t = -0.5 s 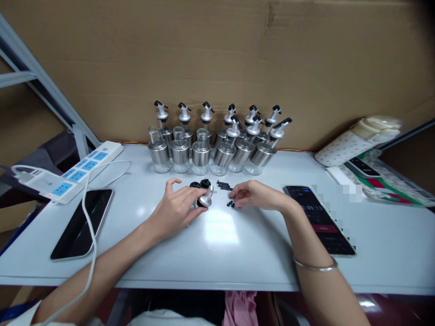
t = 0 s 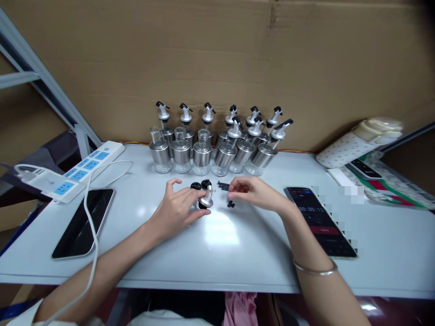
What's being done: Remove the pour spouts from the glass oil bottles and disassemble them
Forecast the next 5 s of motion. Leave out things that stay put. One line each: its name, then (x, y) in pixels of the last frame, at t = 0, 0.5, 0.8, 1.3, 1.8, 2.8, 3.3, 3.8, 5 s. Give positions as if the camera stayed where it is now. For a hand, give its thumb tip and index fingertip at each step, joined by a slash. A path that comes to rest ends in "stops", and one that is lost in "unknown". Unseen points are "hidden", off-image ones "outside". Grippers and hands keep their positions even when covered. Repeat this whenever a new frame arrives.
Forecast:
silver pour spout body: (206, 199) (208, 189) (208, 190) (208, 194) (208, 198) (204, 193) (196, 196) (202, 195) (200, 209)
black spout stopper: (202, 206) (215, 191) (213, 193) (214, 196) (215, 199) (211, 193) (207, 197) (214, 194) (193, 179)
left hand: (210, 208)/(206, 196) (204, 201)/(200, 195) (200, 196)/(199, 190) (203, 199)/(201, 192) (207, 206)/(202, 196) (201, 192)/(194, 192) (197, 181)/(182, 201) (197, 185)/(186, 205) (197, 212)/(197, 210)
right hand: (225, 200)/(230, 198) (210, 196)/(214, 191) (212, 195)/(211, 192) (210, 189)/(214, 202) (209, 186)/(219, 206) (211, 188)/(213, 203) (205, 204)/(204, 200) (211, 196)/(207, 193) (205, 176)/(194, 176)

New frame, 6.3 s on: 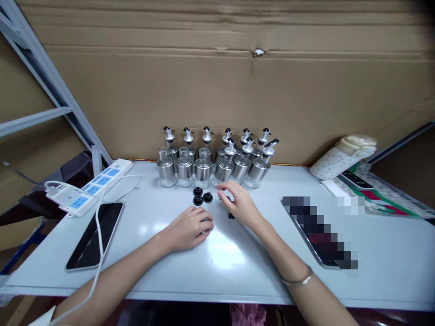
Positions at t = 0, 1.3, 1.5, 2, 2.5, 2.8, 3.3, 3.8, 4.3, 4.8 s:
glass oil bottle with steel sleeve: (224, 168) (241, 187) (234, 216) (220, 247) (227, 252) (224, 233) (222, 230) (224, 234) (225, 236) (239, 190)
silver pour spout with black stopper: (230, 149) (255, 143) (232, 166) (198, 200) (220, 197) (225, 184) (225, 182) (225, 180) (234, 175) (285, 151)
black spout lever: (232, 141) (255, 129) (227, 151) (190, 186) (217, 183) (224, 173) (226, 169) (224, 169) (241, 163) (297, 137)
left hand: (209, 232)/(211, 232) (233, 272)/(233, 230) (227, 272)/(235, 231) (232, 299)/(235, 271) (226, 321)/(246, 270) (232, 287)/(239, 248) (225, 282)/(235, 256) (227, 285)/(239, 257) (228, 283)/(238, 257) (234, 296)/(236, 234)
right hand: (220, 191)/(217, 190) (250, 143)/(236, 140) (225, 170)/(215, 172) (184, 209)/(190, 212) (228, 198)/(204, 193) (214, 186)/(214, 184) (226, 180)/(218, 181) (234, 173)/(217, 182) (239, 176)/(226, 173) (251, 170)/(271, 151)

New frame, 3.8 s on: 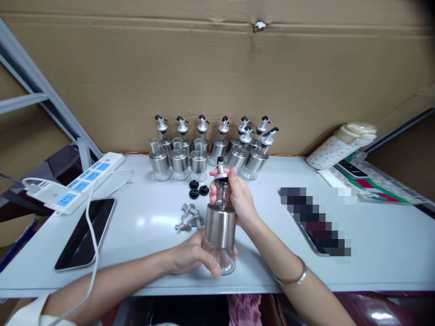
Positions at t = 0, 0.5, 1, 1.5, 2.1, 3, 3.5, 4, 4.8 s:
glass oil bottle with steel sleeve: (220, 229) (221, 231) (236, 183) (219, 161) stops
silver pour spout with black stopper: (221, 173) (231, 167) (287, 138) (238, 136) (227, 178) (211, 225) (207, 225) stops
black spout lever: (220, 161) (238, 153) (302, 122) (242, 126) (231, 169) (210, 211) (213, 214) (214, 217) (212, 218)
left hand: (223, 281)/(235, 251) (224, 279)/(235, 251) (231, 291)/(233, 227) (232, 267)/(235, 242) (222, 237)/(231, 233) (211, 229)/(209, 245) (218, 242)/(220, 244) (226, 243)/(212, 254) (221, 249)/(203, 249)
right hand: (231, 165)/(212, 175) (236, 168)/(222, 165) (250, 161)/(271, 139) (218, 149)/(232, 135) (219, 185)/(224, 179) (207, 221)/(204, 208) (211, 226)/(211, 213) (207, 225)/(218, 219) (200, 224)/(221, 219)

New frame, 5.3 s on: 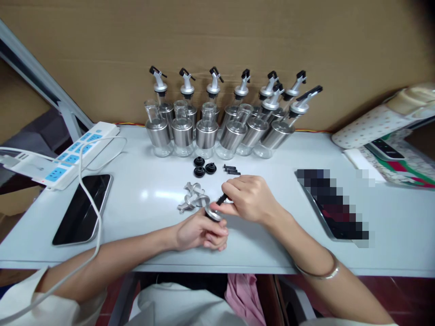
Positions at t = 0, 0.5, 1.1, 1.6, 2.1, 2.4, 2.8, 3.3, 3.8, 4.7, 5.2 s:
silver pour spout with black stopper: (213, 212) (218, 220) (218, 219) (218, 218) (218, 218) (218, 219) (217, 218) (216, 215) (216, 216) (221, 206) (221, 205)
black spout lever: (222, 199) (243, 167) (242, 167) (237, 167) (235, 170) (235, 169) (235, 167) (239, 168) stops
small black spout cap: hidden (230, 205) (229, 204) (227, 202) (227, 202) (227, 201) (227, 201) (224, 199) (224, 200) (223, 187) (222, 186)
left hand: (228, 236)/(210, 229) (234, 248)/(210, 237) (235, 248)/(211, 237) (235, 246)/(211, 236) (236, 246)/(213, 237) (235, 247)/(213, 237) (233, 246)/(212, 237) (231, 244)/(211, 238) (236, 244)/(217, 240) (222, 201)/(221, 225) (222, 202)/(221, 222)
right hand: (210, 203)/(231, 200) (243, 158)/(242, 168) (247, 166)/(245, 168) (242, 168)/(237, 171) (236, 174)/(233, 170) (233, 173)/(230, 170) (235, 172)/(233, 169) (223, 200)/(231, 207) (219, 194)/(242, 203) (221, 184)/(238, 196) (221, 183)/(234, 196)

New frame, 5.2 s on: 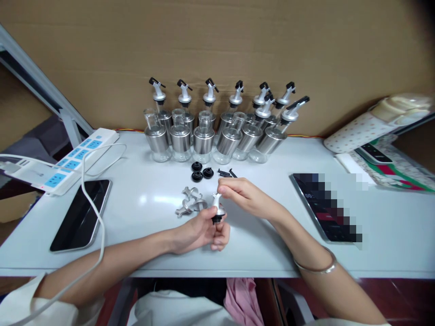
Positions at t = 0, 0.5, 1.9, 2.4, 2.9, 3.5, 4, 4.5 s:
silver pour spout with black stopper: (217, 209) (221, 214) (218, 220) stops
small black spout cap: (219, 190) (222, 199) (242, 188) (235, 192) (235, 192) (234, 192) (233, 193) hidden
left hand: (218, 205)/(218, 226) (229, 219)/(221, 234) (222, 224)/(215, 232) stops
right hand: (217, 187)/(231, 200) (219, 197)/(240, 203) (241, 191)/(243, 189) (235, 200)/(232, 193) (237, 198)/(232, 192) (234, 197)/(228, 193) (238, 195)/(232, 195) (235, 195)/(232, 196)

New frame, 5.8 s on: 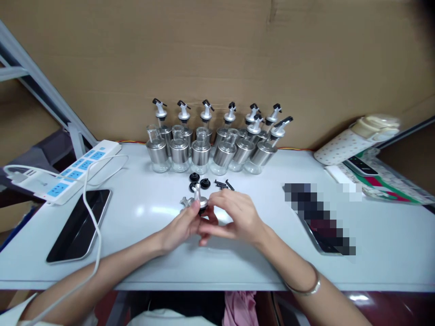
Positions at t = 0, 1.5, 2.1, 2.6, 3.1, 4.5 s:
silver pour spout with black stopper: (200, 202) (211, 201) (207, 205) (207, 203) (209, 200) (203, 200)
left hand: (197, 196)/(212, 221) (208, 215)/(201, 204) (202, 217)/(191, 203) (198, 204)/(191, 205) (198, 197)/(193, 205) (193, 195)/(190, 196)
right hand: (202, 226)/(210, 210) (216, 197)/(227, 209) (211, 201)/(215, 210) (213, 204)/(214, 207) (213, 199)/(214, 202) (211, 207)/(208, 202)

